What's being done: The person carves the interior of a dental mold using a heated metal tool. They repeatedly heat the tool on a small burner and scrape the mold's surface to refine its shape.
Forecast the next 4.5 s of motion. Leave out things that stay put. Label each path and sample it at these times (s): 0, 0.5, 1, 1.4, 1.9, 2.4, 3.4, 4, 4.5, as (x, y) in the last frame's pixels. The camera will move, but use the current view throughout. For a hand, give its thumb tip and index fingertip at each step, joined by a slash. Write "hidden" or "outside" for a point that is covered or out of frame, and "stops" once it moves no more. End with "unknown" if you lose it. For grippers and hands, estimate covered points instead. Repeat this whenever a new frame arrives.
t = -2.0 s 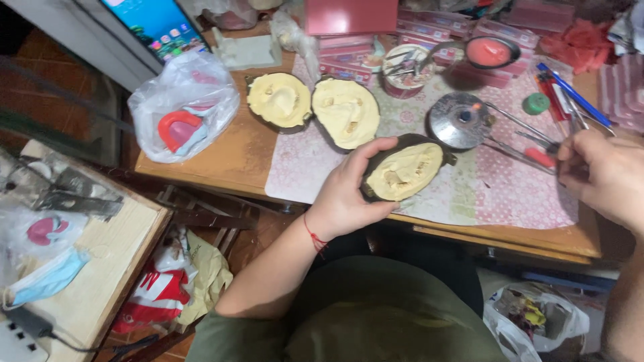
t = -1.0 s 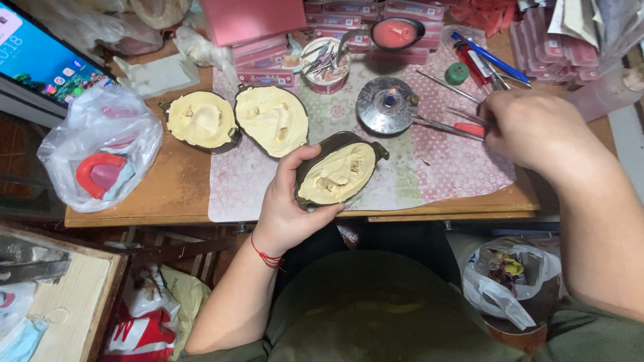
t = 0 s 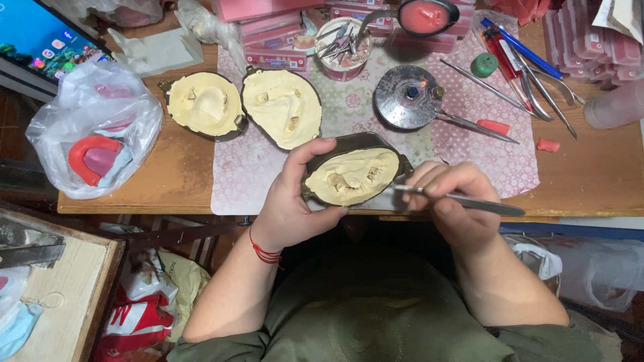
yellow plaster dental mold in metal flask: (352, 174) (355, 175) (355, 177) (356, 177) (357, 176) (360, 174) (419, 251) (281, 171) (334, 165)
flat-bladed metal wax knife: (458, 199) (436, 205) (432, 204) (444, 204) (448, 208) (449, 210) (527, 192) (559, 125) (532, 126)
left hand: (346, 209)/(325, 144) (345, 209)/(333, 140) (342, 211)/(333, 141) (344, 212)/(334, 148) (345, 208)/(338, 151) (347, 202)/(341, 160) (394, 289)/(392, 241) (299, 208)/(234, 158) (339, 201)/(305, 139)
right hand: (440, 211)/(428, 196) (406, 207)/(408, 198) (406, 204)/(411, 198) (417, 207)/(418, 199) (424, 213)/(419, 203) (426, 218)/(420, 205) (526, 188)/(509, 177) (562, 151)/(567, 139) (459, 182)/(442, 174)

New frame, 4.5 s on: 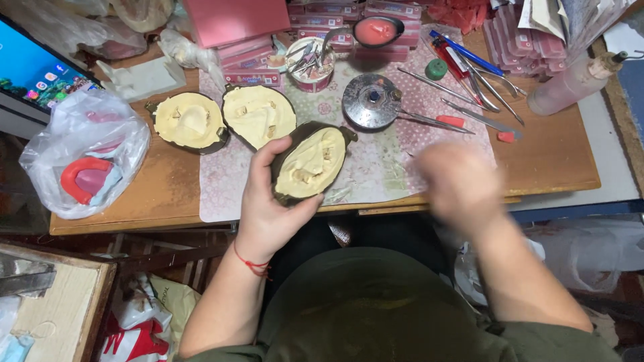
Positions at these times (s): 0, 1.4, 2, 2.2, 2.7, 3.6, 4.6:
yellow plaster dental mold in metal flask: (311, 163) (345, 163) (342, 156) stops
thin double-ended metal carving tool: (500, 97) (491, 85) (495, 108) (497, 107) (407, 176) hidden (551, 179)
left hand: (319, 196)/(282, 141) (340, 199)/(332, 138) (339, 194)/(326, 132) (338, 193)/(324, 132) (340, 191)/(322, 127) (339, 195)/(322, 136) (337, 196)/(322, 135)
right hand: (426, 172)/(411, 165) (509, 101)/(505, 93) (485, 115)/(483, 86) (480, 99)/(478, 82) (357, 232)/(388, 193) (419, 223)/(476, 159) (545, 169)/(544, 141)

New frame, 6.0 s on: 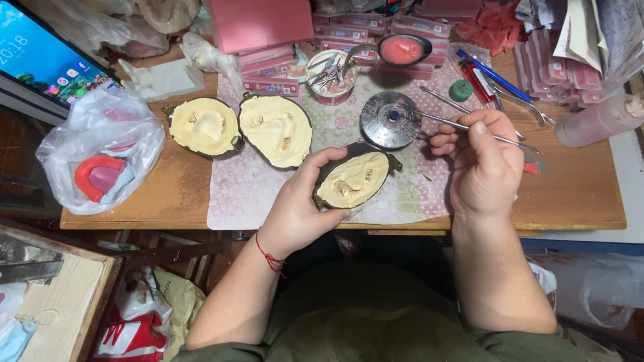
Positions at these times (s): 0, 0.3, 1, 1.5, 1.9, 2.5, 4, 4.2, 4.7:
right hand: (479, 123)/(467, 121) (475, 121)/(463, 118) (486, 120)/(465, 122) (492, 120)/(468, 119) (494, 119)/(466, 118) (490, 120)/(465, 119) (494, 119)/(467, 118) stops

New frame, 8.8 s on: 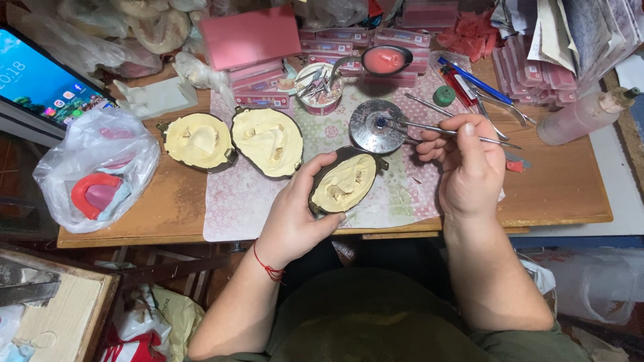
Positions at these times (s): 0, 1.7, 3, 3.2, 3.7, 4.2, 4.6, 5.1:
thin double-ended metal carving tool: (455, 134) (455, 133) (415, 213) (415, 213) (414, 214) (389, 203) (381, 196) (381, 209)
right hand: (469, 124)/(449, 124) (470, 125)/(450, 125) (431, 218)/(413, 215) (429, 219)/(412, 215) (425, 214)/(410, 215) (372, 194)/(382, 206) (362, 182)/(365, 200) (366, 206)/(357, 208)

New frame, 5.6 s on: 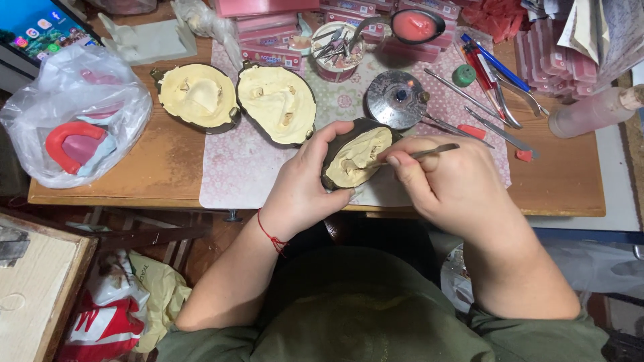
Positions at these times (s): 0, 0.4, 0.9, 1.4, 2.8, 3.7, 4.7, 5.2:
thin double-ended metal carving tool: (409, 157) (418, 157) (431, 182) (434, 178) (482, 117) (483, 119) (479, 118) (478, 117)
right hand: (393, 150)/(388, 159) (400, 149)/(397, 171) (432, 183)/(398, 177) (434, 181)/(401, 177) (497, 108)/(464, 98) (495, 113)/(465, 102) stops

